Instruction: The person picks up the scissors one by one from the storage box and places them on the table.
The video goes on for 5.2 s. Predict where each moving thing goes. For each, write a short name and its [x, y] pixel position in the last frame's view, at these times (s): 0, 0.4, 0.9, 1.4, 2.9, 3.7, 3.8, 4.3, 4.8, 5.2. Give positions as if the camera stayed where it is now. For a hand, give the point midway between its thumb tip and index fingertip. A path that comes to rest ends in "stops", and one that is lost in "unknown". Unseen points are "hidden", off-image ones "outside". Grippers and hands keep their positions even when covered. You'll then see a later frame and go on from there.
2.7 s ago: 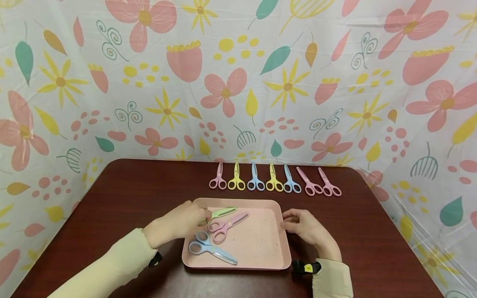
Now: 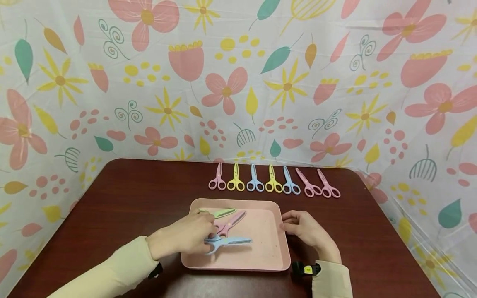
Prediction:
blue scissors: [223, 242] [221, 226] [215, 208] [205, 188] [196, 173] stops
left hand: [215, 245] [216, 232] [210, 214] [204, 198] [201, 181] stops

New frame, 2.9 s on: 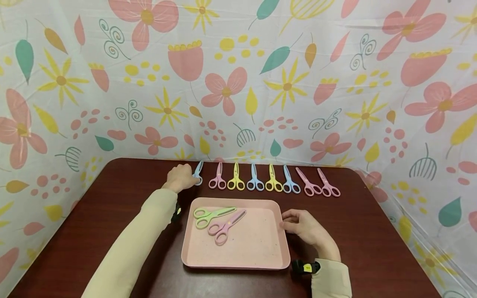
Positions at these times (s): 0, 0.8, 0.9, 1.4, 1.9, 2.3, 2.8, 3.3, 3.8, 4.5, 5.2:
left hand: [202, 181] [205, 179] [205, 179] [205, 181] [203, 182] [204, 182] [203, 181] [210, 192] [223, 206] [227, 228] [226, 236]

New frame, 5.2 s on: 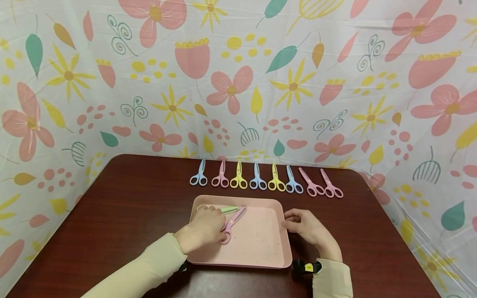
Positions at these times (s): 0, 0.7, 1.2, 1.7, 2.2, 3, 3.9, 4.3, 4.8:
pink scissors: [230, 223] [233, 225] [238, 212] [228, 195] [215, 178] [196, 170] [180, 170] stops
left hand: [229, 234] [228, 230] [237, 216] [227, 203] [213, 188] [198, 181] [186, 181] stops

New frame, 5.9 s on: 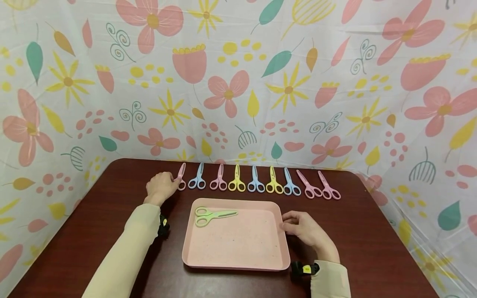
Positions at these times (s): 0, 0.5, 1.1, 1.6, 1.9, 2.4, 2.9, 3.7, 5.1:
green scissors: [213, 215] [213, 215] [213, 215] [213, 215] [213, 215] [213, 219] [214, 219] [216, 209] [169, 173]
left hand: [185, 181] [188, 179] [212, 193] [209, 213] [208, 221] [208, 222] [208, 220] [210, 214] [172, 186]

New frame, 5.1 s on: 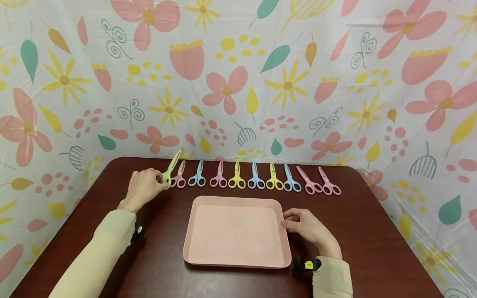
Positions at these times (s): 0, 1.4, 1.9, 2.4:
left hand: [172, 184] [163, 182] [163, 183] [163, 178]

